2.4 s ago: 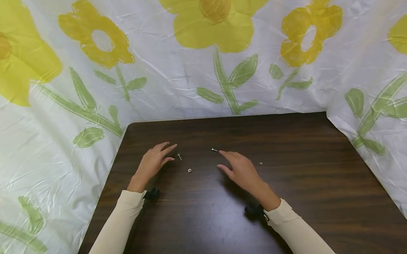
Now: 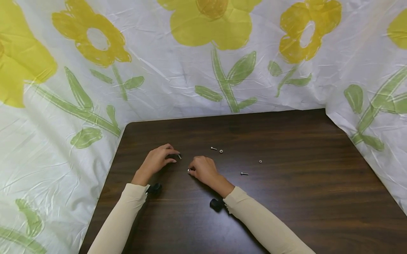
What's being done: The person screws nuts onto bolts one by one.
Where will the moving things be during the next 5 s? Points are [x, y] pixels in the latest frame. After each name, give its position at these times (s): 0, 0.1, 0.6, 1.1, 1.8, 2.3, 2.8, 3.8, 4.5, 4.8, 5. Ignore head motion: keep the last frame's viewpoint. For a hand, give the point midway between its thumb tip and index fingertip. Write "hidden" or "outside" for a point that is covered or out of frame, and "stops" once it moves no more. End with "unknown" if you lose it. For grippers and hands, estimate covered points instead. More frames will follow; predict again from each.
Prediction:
silver bolt: [179, 157] [179, 157] [177, 158] [177, 159] [176, 157] [180, 157] [188, 154] [219, 147] [222, 147] stops
silver hex nut: [189, 170] [190, 170] [190, 167] [193, 163] [207, 154] [217, 151] [225, 147] stops
left hand: [175, 158] [175, 157] [174, 157] [172, 158] [171, 155] [175, 156] [183, 154] [213, 148] [216, 149] stops
right hand: [185, 171] [186, 171] [187, 169] [189, 163] [203, 155] [213, 151] [221, 148] stops

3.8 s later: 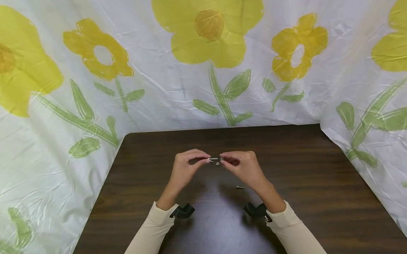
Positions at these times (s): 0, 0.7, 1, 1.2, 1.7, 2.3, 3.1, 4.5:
right hand: [218, 160] [216, 161] [218, 160] [218, 160] [218, 156] [219, 156] [218, 156] [226, 159]

